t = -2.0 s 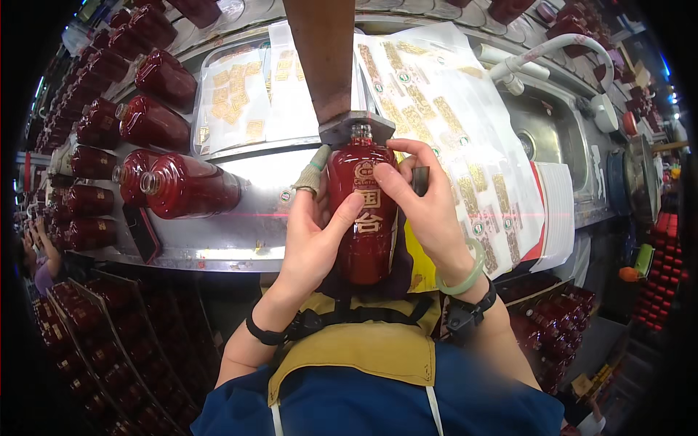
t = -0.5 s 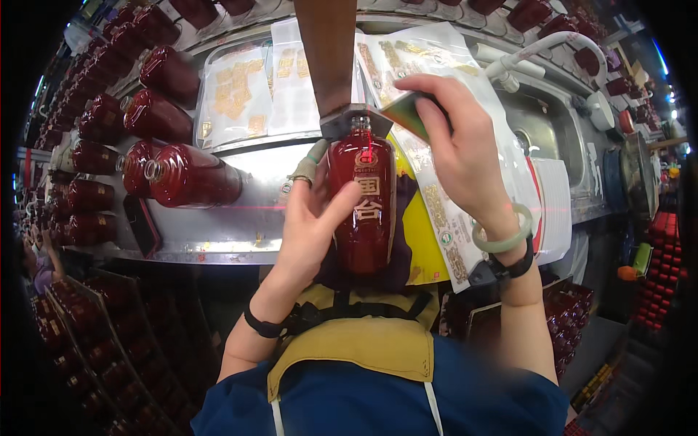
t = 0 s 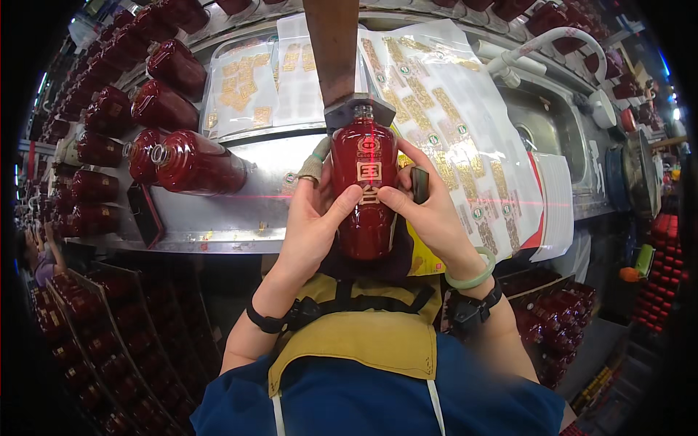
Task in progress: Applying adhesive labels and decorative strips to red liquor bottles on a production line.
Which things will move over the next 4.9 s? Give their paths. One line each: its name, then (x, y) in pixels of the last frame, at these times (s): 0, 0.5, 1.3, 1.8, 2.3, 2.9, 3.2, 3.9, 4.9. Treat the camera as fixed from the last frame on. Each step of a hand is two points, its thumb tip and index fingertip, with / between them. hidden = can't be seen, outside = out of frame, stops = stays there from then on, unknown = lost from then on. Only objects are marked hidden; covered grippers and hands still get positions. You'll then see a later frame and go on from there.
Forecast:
dark green squeegee card: (420, 184) (418, 183) (422, 176) (414, 128) (338, 116) (338, 171) (354, 174) (389, 180) hidden
left hand: (358, 188)/(333, 143) (362, 182)/(338, 140) (357, 177)/(331, 138) (325, 153)/(334, 137) (265, 160)/(297, 137) (268, 161)/(302, 142) (264, 162)/(299, 145) (353, 180)/(356, 167) (316, 218)/(311, 157)
right hand: (377, 192)/(393, 142) (372, 194)/(393, 143) (379, 180)/(392, 140) (399, 135)/(409, 94) (377, 122)/(359, 110) (357, 173)/(340, 161) (368, 250)/(344, 252) (387, 174)/(397, 151) (522, 123)/(522, 126)

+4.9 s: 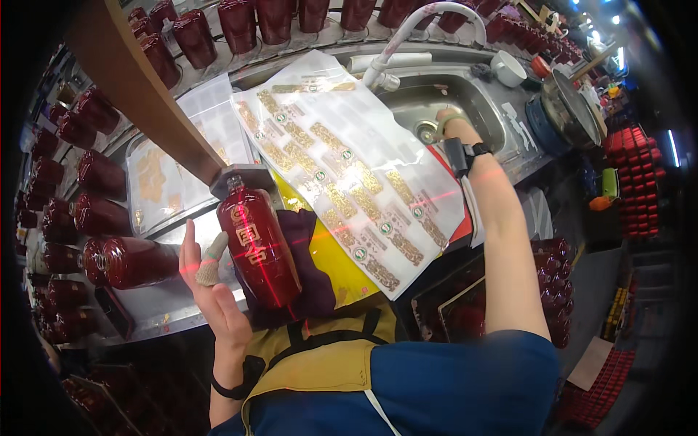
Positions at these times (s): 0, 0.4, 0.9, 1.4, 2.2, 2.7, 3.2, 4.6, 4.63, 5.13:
dark green squeegee card: hidden hidden hidden hidden (342, 251) (327, 242) stops
gold decal strip with round green emblem: (314, 86) (312, 90) (341, 105) (366, 117) (271, 277) (276, 264) stops
left hand: (215, 289)/(208, 236) (217, 277)/(223, 226) (204, 277)/(212, 222) (261, 242)/(231, 187) (233, 291)/(193, 251) (245, 274)/(230, 249) (250, 279)/(234, 254) (246, 273)/(234, 255) stops
right hand: (423, 117)/(425, 120) (359, 95)/(349, 88) (371, 113)/(386, 109) (378, 106)/(376, 99) (306, 277)/(313, 265) (297, 257)/(306, 250) (298, 257)/(306, 252) (292, 254)/(301, 253) stops

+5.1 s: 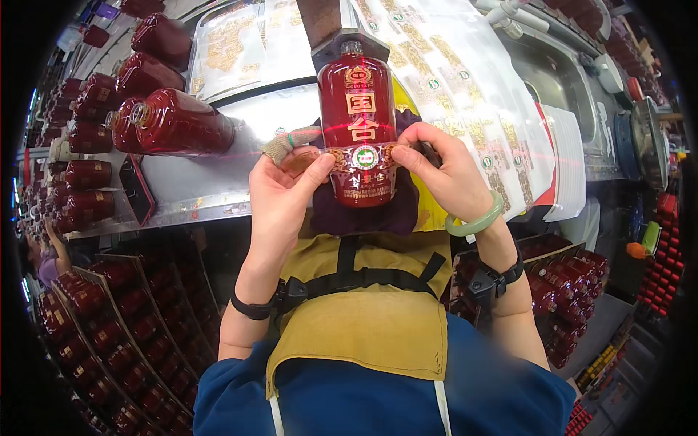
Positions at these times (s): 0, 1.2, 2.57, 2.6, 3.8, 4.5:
dark green squeegee card: (430, 154) (429, 153) (416, 160) (416, 159) (437, 157) hidden
gold decal strip with round green emblem: (365, 159) (364, 160) (370, 159) (370, 158) (381, 157) (369, 151)
left hand: (327, 160)/(315, 135) (327, 157)/(317, 133) (328, 158)/(317, 133) (328, 157)/(318, 133) (322, 155)/(304, 133) (374, 212)/(325, 145)
right hand: (393, 151)/(399, 154) (392, 152)/(400, 155) (420, 148)/(422, 123) (420, 149)/(419, 125) (388, 187)/(419, 112) (366, 207)/(401, 116)

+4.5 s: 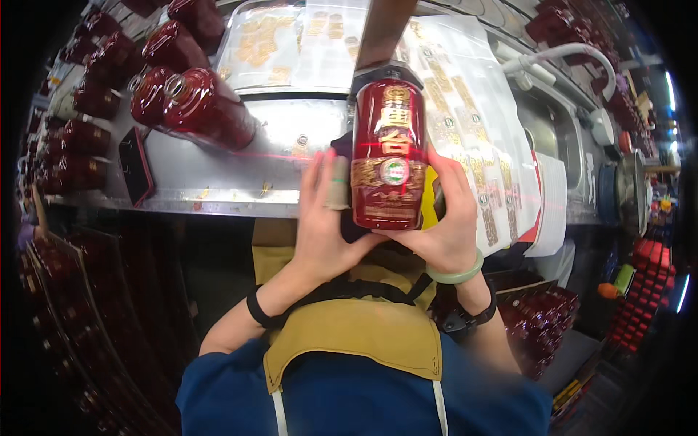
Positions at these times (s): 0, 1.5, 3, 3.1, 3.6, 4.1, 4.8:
dark green squeegee card: hidden (431, 195) (431, 187) (431, 187) (371, 250) (417, 200) (368, 252)
gold decal strip with round green emblem: (393, 174) (378, 182) (389, 175) (388, 176) (395, 180) (385, 176) (381, 173)
left hand: (381, 230)/(351, 161) (381, 229)/(396, 179) (373, 185)/(357, 142) (371, 186)/(356, 143) (307, 221)/(337, 130) (390, 256)/(373, 184) (370, 205)/(346, 147)
right hand: (380, 225)/(427, 148) (441, 169)/(420, 152) (396, 200)/(407, 158) (397, 197)/(407, 156) (393, 263)/(381, 254) (420, 193)/(434, 172) (397, 261)/(384, 252)

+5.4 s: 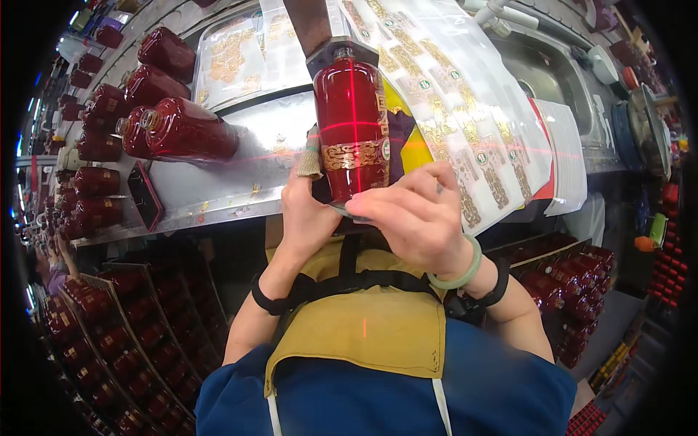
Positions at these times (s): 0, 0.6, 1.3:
dark green squeegee card: (349, 210) (350, 208) (409, 157)
left hand: (358, 190)/(324, 136) (352, 188)/(314, 131) (343, 144)/(311, 103)
right hand: (379, 208)/(362, 203) (380, 207)/(364, 200) (412, 164)/(413, 150)

